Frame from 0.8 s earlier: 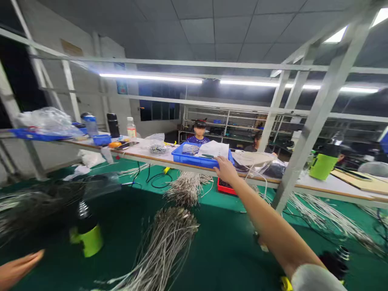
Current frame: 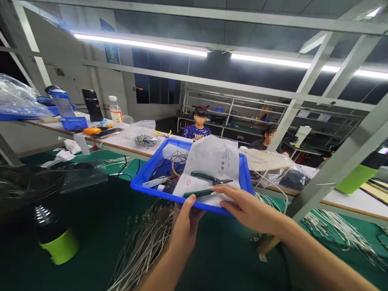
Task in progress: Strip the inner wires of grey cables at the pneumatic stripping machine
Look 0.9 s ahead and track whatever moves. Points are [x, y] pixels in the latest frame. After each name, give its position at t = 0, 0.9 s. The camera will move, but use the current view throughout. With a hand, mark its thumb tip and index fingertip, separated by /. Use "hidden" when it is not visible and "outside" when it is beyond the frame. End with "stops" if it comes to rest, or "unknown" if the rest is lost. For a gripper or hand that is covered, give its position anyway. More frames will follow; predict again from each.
blue plastic tray of tools: [191, 176] [195, 213]
left hand: [195, 195]/[188, 186] [190, 235]/[186, 219]
right hand: [222, 203]/[209, 192] [232, 175]/[232, 180]

